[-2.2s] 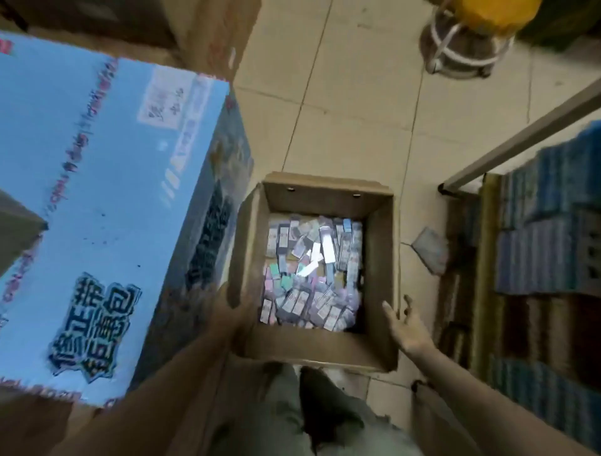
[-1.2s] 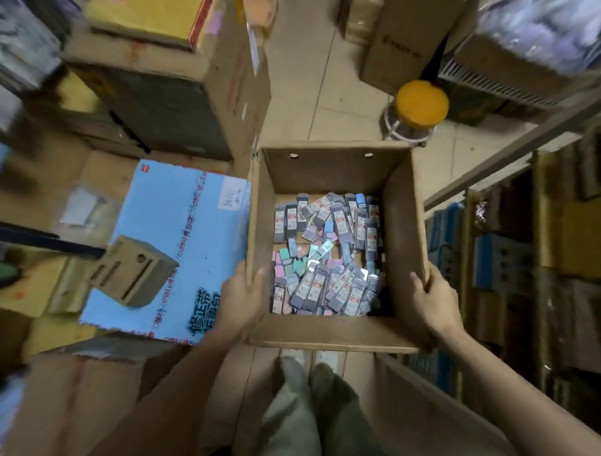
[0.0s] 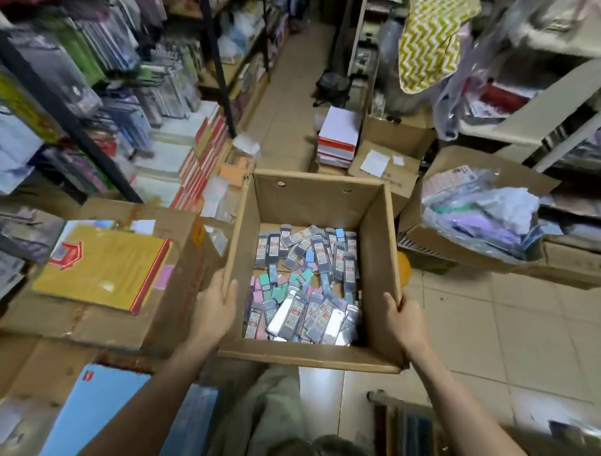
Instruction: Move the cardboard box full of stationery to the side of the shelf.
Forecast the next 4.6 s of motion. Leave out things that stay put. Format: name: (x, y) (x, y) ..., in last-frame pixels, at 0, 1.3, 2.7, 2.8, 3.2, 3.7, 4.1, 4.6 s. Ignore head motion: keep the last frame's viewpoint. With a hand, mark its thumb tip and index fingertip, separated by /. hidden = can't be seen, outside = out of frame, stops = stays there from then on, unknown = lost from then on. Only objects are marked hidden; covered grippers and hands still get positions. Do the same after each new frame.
open cardboard box of stationery: (315, 271) (280, 47) outside outside outside outside (291, 7) (296, 35)
left hand: (235, 281)/(229, 270) (237, 44)/(230, 45) outside outside outside outside/(294, 3) (305, 12)/(301, 19) (318, 36)/(318, 42)
right hand: (387, 295)/(387, 294) (317, 52)/(319, 58) outside outside outside outside outside (284, 19)/(279, 25)

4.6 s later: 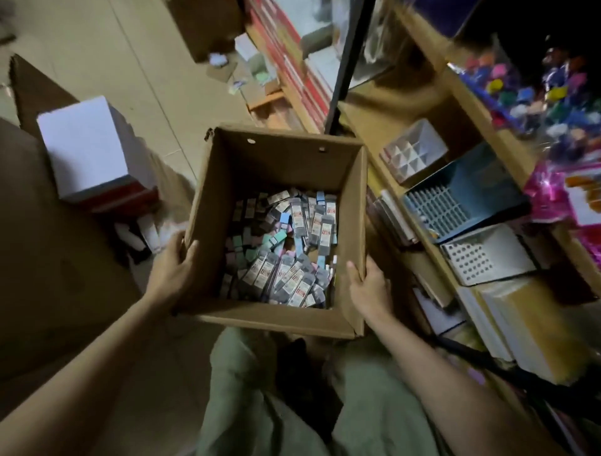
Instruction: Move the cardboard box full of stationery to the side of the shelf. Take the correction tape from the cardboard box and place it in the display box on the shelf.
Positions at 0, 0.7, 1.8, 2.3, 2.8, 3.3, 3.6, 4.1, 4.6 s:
open cardboard box of stationery: (277, 233) (303, 262) stops
green-capped slim case: hidden hidden hidden hidden (299, 253) (299, 253) (300, 251) (302, 250) (326, 234)
pair of grey labelled cases: hidden hidden hidden hidden hidden (293, 255) (296, 253) (286, 249) (309, 227)
left hand: (196, 241)/(194, 235) (259, 262)/(257, 256) (268, 268)/(265, 262) (294, 265)/(293, 256) (302, 271)/(296, 265) (294, 253)/(292, 252) (300, 255)/(295, 249) (288, 251)/(284, 247) (310, 231)/(309, 225)
right hand: (350, 260)/(359, 252) (342, 280)/(347, 277) (342, 262)/(345, 258) (318, 263)/(317, 252) (313, 263)/(318, 255) (307, 249)/(308, 247) (300, 244)/(300, 243) (300, 246)/(304, 243) (331, 218)/(335, 212)

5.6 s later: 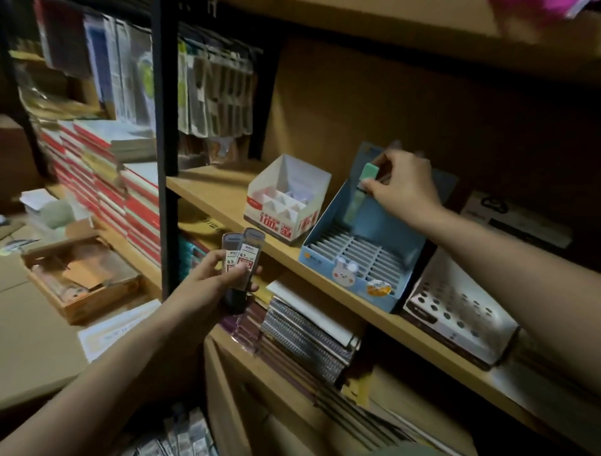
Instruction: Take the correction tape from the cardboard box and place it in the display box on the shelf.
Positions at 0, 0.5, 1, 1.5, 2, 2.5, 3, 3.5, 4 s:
green-capped slim case: (360, 195) (350, 195) (344, 201) stops
pair of grey labelled cases: (240, 268) (238, 261) (239, 263) (241, 254) (245, 246) (297, 150) (283, 173) (283, 177) (279, 177)
left hand: (245, 266)/(247, 253) (242, 262)/(245, 249) (242, 262)/(244, 249) (244, 253)/(248, 238) (244, 249)/(255, 228) (259, 202)/(231, 186) (286, 194)/(257, 175) (284, 194)/(259, 176) (163, 342)/(162, 333)
right hand: (362, 180)/(371, 167) (355, 186)/(359, 173) (351, 190)/(355, 179) (342, 194)/(357, 162) (243, 217)/(238, 208) (297, 130)/(298, 120) (281, 159)/(283, 151) (283, 158)/(288, 153) (189, 268)/(184, 272)

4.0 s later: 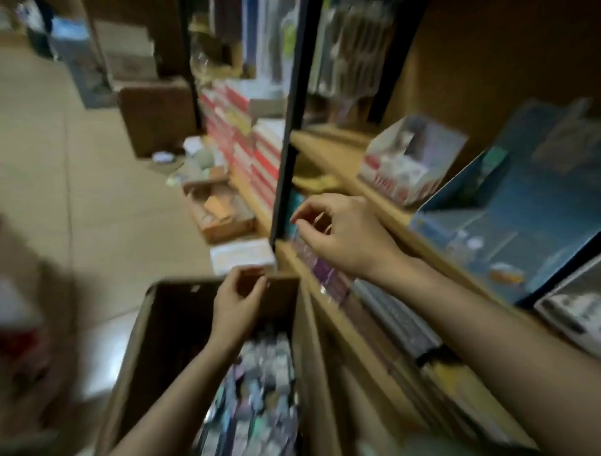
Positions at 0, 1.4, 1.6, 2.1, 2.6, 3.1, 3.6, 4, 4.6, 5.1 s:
pink-capped slim case: hidden hidden hidden outside (244, 378) (356, 240) (562, 167) (517, 193) (504, 197) (496, 177)
pair of grey labelled cases: hidden (203, 415) (207, 428) (197, 413) (217, 372) (318, 238) (349, 239) (357, 231) (358, 234) (365, 222)
left hand: (265, 280)/(265, 273) (204, 416)/(212, 413) (197, 414)/(207, 412) (198, 414)/(198, 406) (216, 373)/(217, 362) (316, 243)/(327, 225) (356, 234)/(366, 217) (363, 225)/(374, 207) (365, 224)/(372, 207) (362, 218)/(376, 194)
right hand: (300, 219)/(294, 222) (239, 400)/(238, 392) (225, 409)/(227, 400) (230, 436)/(229, 407) (240, 379)/(248, 361) (362, 228)/(379, 208) (574, 149)/(598, 115) (531, 182)/(539, 159) (516, 192)/(520, 178) (384, 168)/(379, 151)

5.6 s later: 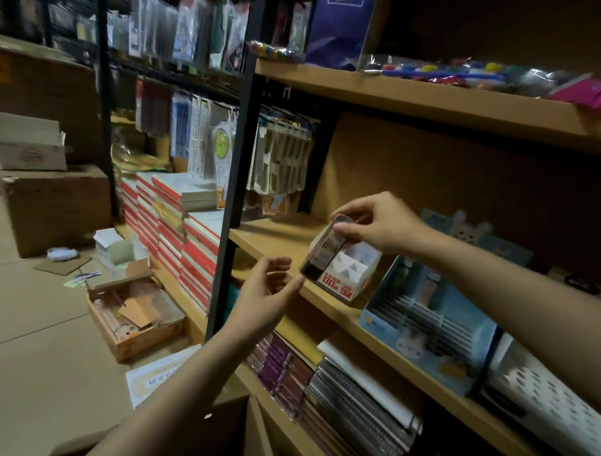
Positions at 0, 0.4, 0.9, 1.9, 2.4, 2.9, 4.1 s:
pair of grey labelled cases: (326, 248) (349, 219) (341, 232) stops
left hand: (302, 278)/(295, 256) (345, 252)/(310, 235) (341, 252)/(317, 238) (194, 449)/(192, 437) outside outside outside
right hand: (335, 227)/(328, 218) (351, 197)/(356, 192) (337, 219)/(340, 213) (239, 401)/(232, 395) outside outside outside

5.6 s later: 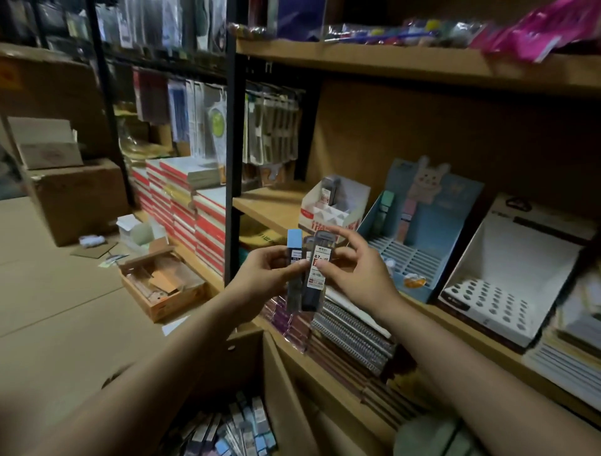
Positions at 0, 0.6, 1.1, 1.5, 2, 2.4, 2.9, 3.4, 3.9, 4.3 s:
grey labelled cases: (317, 271) (302, 263) (355, 172) (348, 187) (345, 194) (345, 197) (337, 195) stops
blue-capped slim case: (295, 268) (284, 262) (274, 235) (279, 236) (281, 239) (286, 239) (343, 237) (437, 221) (431, 225) (431, 228)
left hand: (304, 262)/(308, 258) (293, 263)/(299, 249) (283, 231)/(288, 215) (281, 239)/(288, 227) (282, 244)/(285, 229) (286, 245)/(289, 230) (342, 245)/(345, 228) (374, 288)/(375, 249) (364, 284)/(365, 245) (356, 286)/(361, 244)
right hand: (319, 263)/(327, 225) (303, 239)/(300, 237) (354, 157)/(364, 156) (345, 171)/(357, 171) (341, 187)/(350, 180) (344, 188)/(347, 174) (345, 224)/(349, 212) (438, 211)/(442, 193) (432, 216)/(434, 201) (431, 222)/(439, 208)

